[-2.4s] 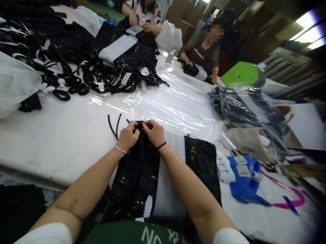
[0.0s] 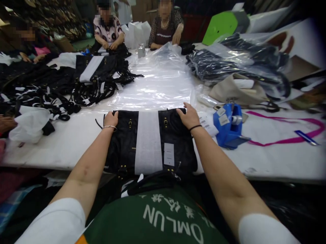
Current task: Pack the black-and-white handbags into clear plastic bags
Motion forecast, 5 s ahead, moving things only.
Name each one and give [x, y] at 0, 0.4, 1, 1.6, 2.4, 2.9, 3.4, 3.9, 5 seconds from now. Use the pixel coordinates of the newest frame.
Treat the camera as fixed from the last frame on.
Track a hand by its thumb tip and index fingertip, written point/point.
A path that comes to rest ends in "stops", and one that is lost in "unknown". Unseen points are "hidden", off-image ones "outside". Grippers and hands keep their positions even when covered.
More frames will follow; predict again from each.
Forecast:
black handbag with white band: [149, 142] [150, 145] [150, 143] [149, 143] [148, 143] [147, 137] [148, 138] [149, 139] [146, 136]
left hand: [118, 113]/[115, 115] [117, 114]/[117, 119] [120, 113]/[118, 118] [124, 113]/[119, 107] [128, 121]/[122, 114] [128, 121]/[122, 114] [129, 120]/[122, 113] [150, 177]/[158, 161] [145, 148]/[152, 137]
right hand: [179, 111]/[184, 107] [181, 112]/[182, 118] [182, 112]/[181, 117] [178, 110]/[182, 102] [168, 119]/[173, 112] [190, 187]/[186, 185] [168, 181]/[168, 178] [177, 179]/[175, 178] [163, 152]/[165, 144]

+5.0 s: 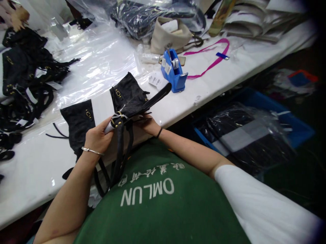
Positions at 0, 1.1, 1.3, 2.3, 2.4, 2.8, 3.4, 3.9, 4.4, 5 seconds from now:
black handbag with white band: [105, 119] [107, 122] [110, 123] [118, 125] [118, 125] [119, 124] [117, 122] stops
left hand: [111, 129]/[113, 116] [130, 140]/[133, 128] [130, 140]/[133, 128] [72, 115]/[63, 113] [68, 117]/[62, 117] [74, 121]/[76, 126] [80, 148]/[80, 154] [84, 146]/[80, 141] [98, 140]/[99, 143] [92, 144]/[94, 144]
right hand: [130, 123]/[129, 116] [138, 122]/[138, 121] [126, 116]/[131, 116] [130, 86]/[129, 79] [132, 85]/[134, 76] [136, 88]/[140, 90] [137, 85]/[141, 90] stops

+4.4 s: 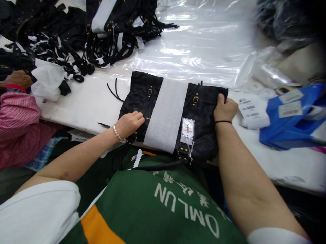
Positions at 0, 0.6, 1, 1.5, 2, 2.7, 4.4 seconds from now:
left hand: [142, 122]/[140, 123] [137, 123]/[138, 122] [143, 121]/[142, 121] [140, 119]/[140, 121] [139, 119]/[139, 120] [142, 121]/[139, 121] [121, 121]/[118, 123]
right hand: [220, 96]/[218, 103] [220, 96]/[217, 103] [220, 95]/[217, 104] [220, 95]/[217, 104] [220, 95]/[217, 104] [220, 95]/[217, 104] [224, 130]/[232, 125]

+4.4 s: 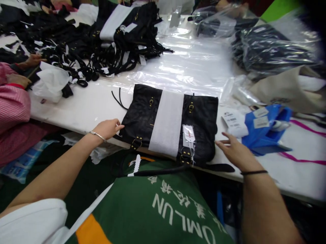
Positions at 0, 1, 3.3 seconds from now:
black handbag with white band: [168, 124] [165, 128] [190, 136]
left hand: [123, 125]/[120, 127] [148, 89]/[147, 85] [197, 61]/[191, 75]
right hand: [215, 137]/[220, 133] [202, 103]/[208, 98] [228, 131]/[197, 136]

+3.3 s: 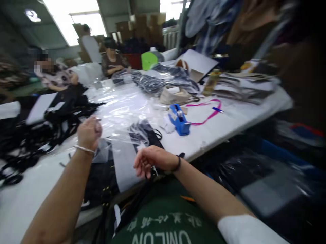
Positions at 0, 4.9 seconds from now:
black handbag with white band: [124, 163] [137, 165]
clear plastic bag: [122, 125] [132, 167]
left hand: [103, 117]/[109, 122] [89, 228]/[94, 232]

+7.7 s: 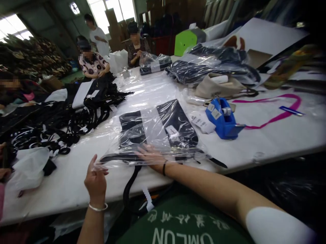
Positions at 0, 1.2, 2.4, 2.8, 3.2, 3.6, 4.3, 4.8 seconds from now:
black handbag with white band: [155, 129] [154, 131] hidden [154, 132] [154, 132] [154, 136] [155, 135] [153, 131]
clear plastic bag: [153, 134] [150, 143] [156, 143] [160, 153] [158, 158] [158, 154] [161, 154] [160, 150]
left hand: [101, 166]/[102, 159] [151, 176]/[154, 171] unknown
right hand: [142, 158]/[135, 153] [188, 148]/[188, 133] [228, 184]/[214, 168] [248, 197]/[232, 181] [220, 166]/[207, 156] [158, 109]/[159, 105] [164, 111]/[168, 105] [177, 128]/[177, 122]

